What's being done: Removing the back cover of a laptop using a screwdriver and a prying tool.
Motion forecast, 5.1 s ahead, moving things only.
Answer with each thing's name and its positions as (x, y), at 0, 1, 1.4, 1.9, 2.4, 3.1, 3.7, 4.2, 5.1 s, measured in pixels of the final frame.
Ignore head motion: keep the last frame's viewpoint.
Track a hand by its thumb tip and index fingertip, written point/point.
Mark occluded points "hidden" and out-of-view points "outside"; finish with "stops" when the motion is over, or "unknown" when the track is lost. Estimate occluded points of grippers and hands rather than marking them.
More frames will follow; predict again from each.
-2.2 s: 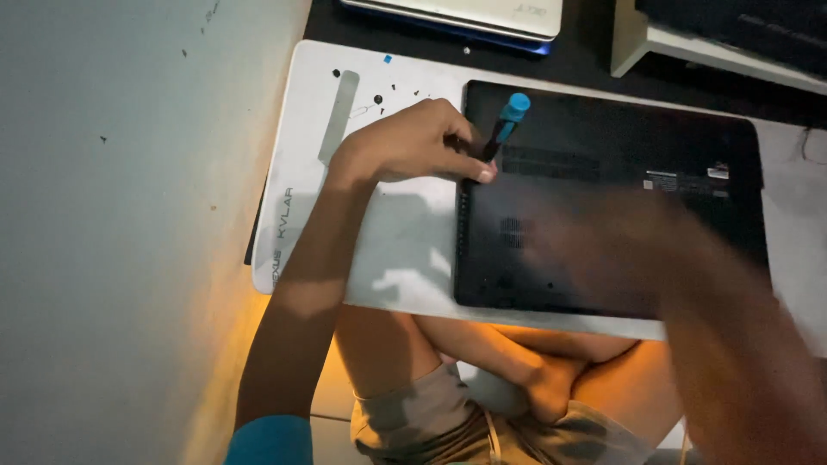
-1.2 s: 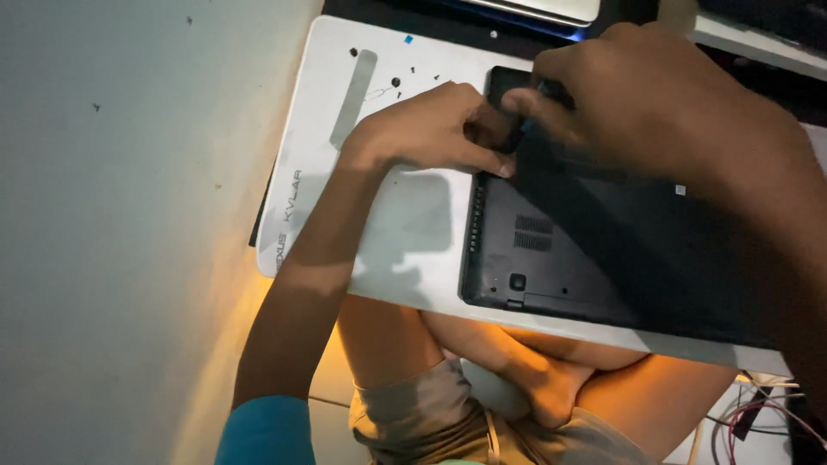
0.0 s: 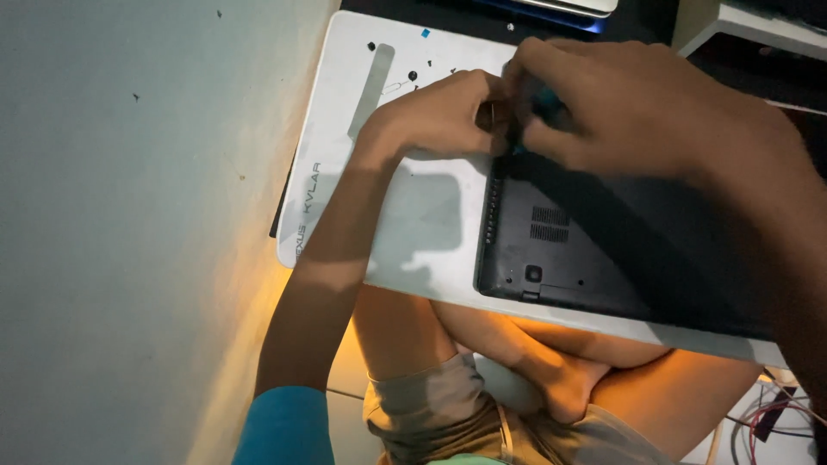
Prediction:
blue and black screwdriver: (532, 116) (529, 130) (527, 134) (529, 121) (537, 121) (521, 118) (539, 130) stops
left hand: (494, 150)/(503, 126) (496, 169)/(499, 144) (496, 170)/(496, 147) (489, 117)/(502, 105) (499, 112)/(504, 96) (508, 138)/(509, 75) (509, 144)/(522, 70) (532, 107)/(509, 69) (514, 107)/(513, 76)
right hand: (543, 127)/(536, 88) (536, 120)/(538, 94) (550, 138)/(536, 100) (537, 125)/(545, 101) (544, 143)/(542, 96) (524, 126)/(528, 85) (551, 154)/(541, 98) (550, 149)/(537, 102) (541, 155)/(525, 111)

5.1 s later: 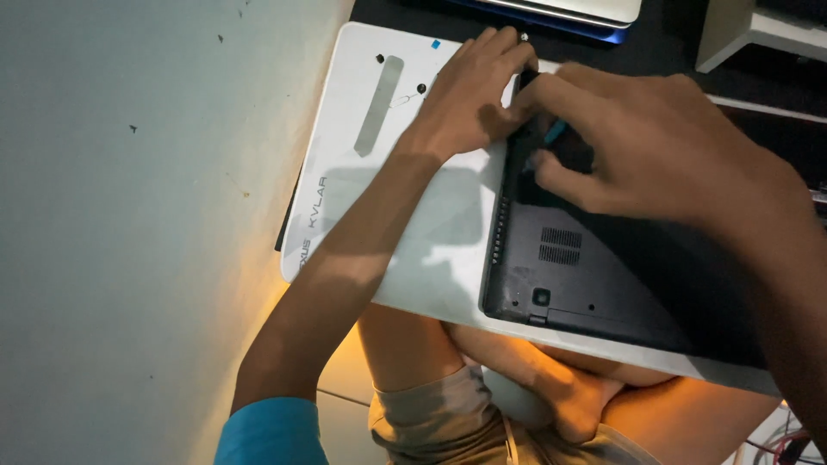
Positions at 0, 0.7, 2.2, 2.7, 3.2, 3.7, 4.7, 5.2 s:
blue and black screwdriver: (553, 133) (741, 70) (685, 72) (676, 76) (665, 68) (656, 67) (673, 71) (665, 72)
left hand: (530, 105)/(529, 73) (552, 66)/(540, 69) (627, 153)/(615, 79) (623, 156)/(615, 97) (625, 155)/(602, 94) (622, 123)/(625, 80) (617, 119)/(615, 87) (614, 98)/(628, 81)
right hand: (558, 154)/(541, 108) (781, 39)/(784, 20) (693, 69)/(715, 75) (681, 77)/(685, 73) (684, 72)/(669, 68) (673, 45)/(676, 25) (677, 51)/(707, 17) (680, 24)/(700, 34)

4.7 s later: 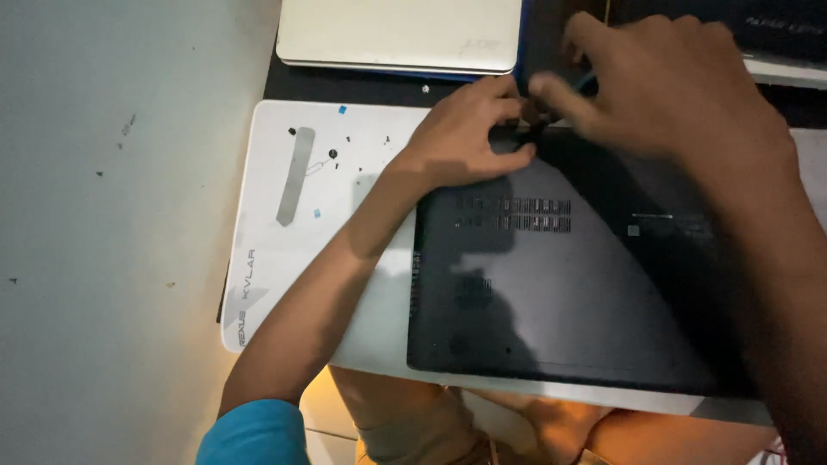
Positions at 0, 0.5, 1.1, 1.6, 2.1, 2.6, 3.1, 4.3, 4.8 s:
blue and black screwdriver: (569, 98) (557, 102) (556, 93) (551, 104) (560, 98) (562, 95) (562, 99) (545, 101) (729, 71)
left hand: (527, 150)/(524, 119) (518, 131)/(527, 115) (514, 126)/(516, 117) (505, 124)/(510, 123) (496, 95)/(510, 100) (458, 69)/(477, 95) (459, 70)/(474, 101) (508, 150)/(516, 113) (519, 135)/(515, 119)
right hand: (564, 82)/(587, 45) (555, 60)/(580, 64) (563, 96)/(552, 47) (551, 78)/(575, 50) (563, 69)/(577, 46) (567, 97)/(579, 39) (568, 70)/(588, 57) (519, 60)/(545, 41) (741, 66)/(729, 40)

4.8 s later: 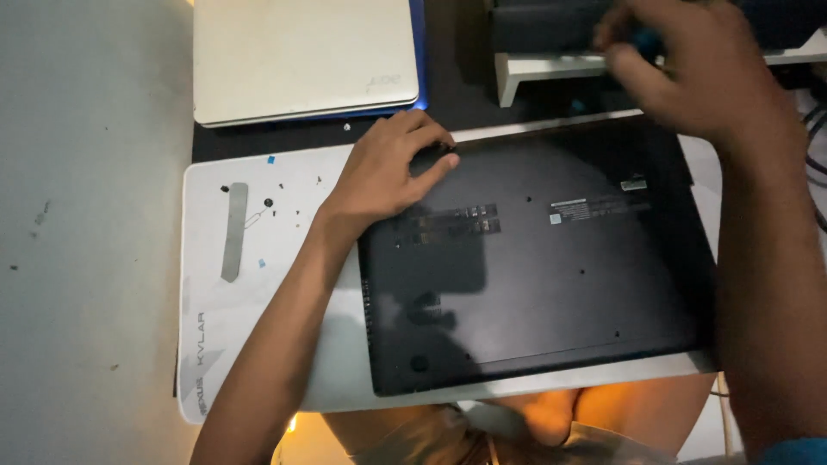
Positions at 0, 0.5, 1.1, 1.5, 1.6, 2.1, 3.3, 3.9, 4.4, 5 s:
blue and black screwdriver: (618, 71) (598, 82) (594, 86) (650, 80) (657, 76) (637, 81) (615, 100) (615, 106) (623, 96) (613, 96)
tiny black screw: (454, 150) (443, 138) (324, 185) (332, 210) stops
left hand: (449, 164)/(445, 149) (437, 142)/(430, 143) (318, 185)/(313, 189) (306, 185)/(324, 181) (307, 176)/(320, 170) (315, 210)/(308, 198) (579, 140)/(590, 126) (580, 140)/(590, 126) (583, 138)/(594, 127) (578, 129)/(592, 122)
right hand: (626, 65)/(610, 45) (607, 75)/(598, 50) (609, 82)/(605, 56) (653, 51)/(645, 41) (664, 37)/(656, 30) (637, 69)/(637, 54) (632, 110)/(671, 105) (638, 98)/(656, 95) (631, 101)/(642, 85) (641, 103)/(632, 93)

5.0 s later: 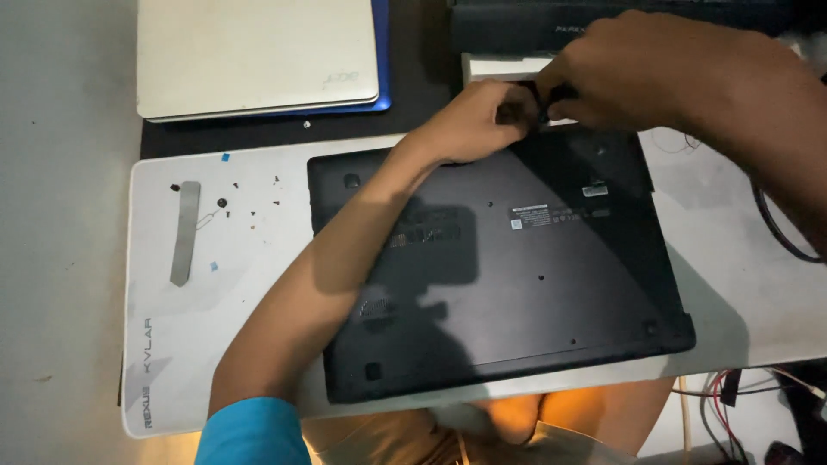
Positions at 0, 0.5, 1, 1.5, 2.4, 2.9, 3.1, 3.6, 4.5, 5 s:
blue and black screwdriver: (553, 101) (561, 96) (562, 98) (566, 109) (559, 111) (559, 114) (563, 116) (571, 114) (576, 125) (563, 117)
left hand: (522, 131)/(535, 125) (522, 130)/(536, 125) (524, 130)/(539, 122) (528, 154)/(529, 152) (551, 135)/(555, 129) (538, 145)/(532, 139) (541, 146)/(540, 139) (541, 148)/(547, 140) (547, 146)/(555, 144) (545, 131)/(544, 147)
right hand: (577, 109)/(570, 99) (557, 97)/(577, 80) (574, 87)/(573, 65) (578, 122)/(579, 86) (574, 73)/(577, 62) (578, 90)/(567, 74) (581, 84)/(581, 72) (593, 107)/(576, 78) (593, 103)/(587, 87) (568, 89)/(563, 69)

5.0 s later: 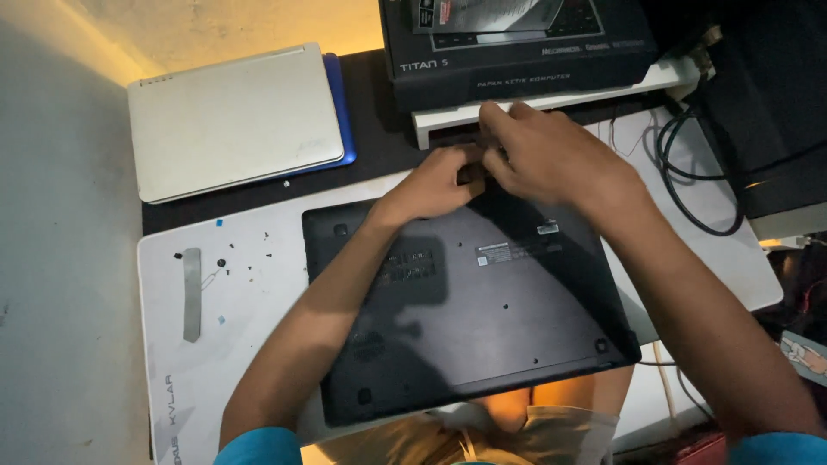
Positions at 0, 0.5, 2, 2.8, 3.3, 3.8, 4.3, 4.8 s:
blue and black screwdriver: (496, 165) (497, 164) (506, 161) (517, 165) (526, 160) (538, 152) (538, 159) (544, 156)
left hand: (484, 177)/(486, 189) (485, 186)/(493, 181) (490, 188)/(486, 183) (487, 184)/(489, 180) (482, 182)/(490, 176) (491, 174)/(484, 179) (497, 180)/(487, 173) (495, 176)/(496, 160)
right hand: (493, 146)/(490, 128) (495, 139)/(496, 131) (506, 163)/(505, 138) (525, 147)/(529, 136) (540, 163)/(529, 139) (566, 138)/(555, 134) (560, 145)/(552, 144) (569, 146)/(558, 142)

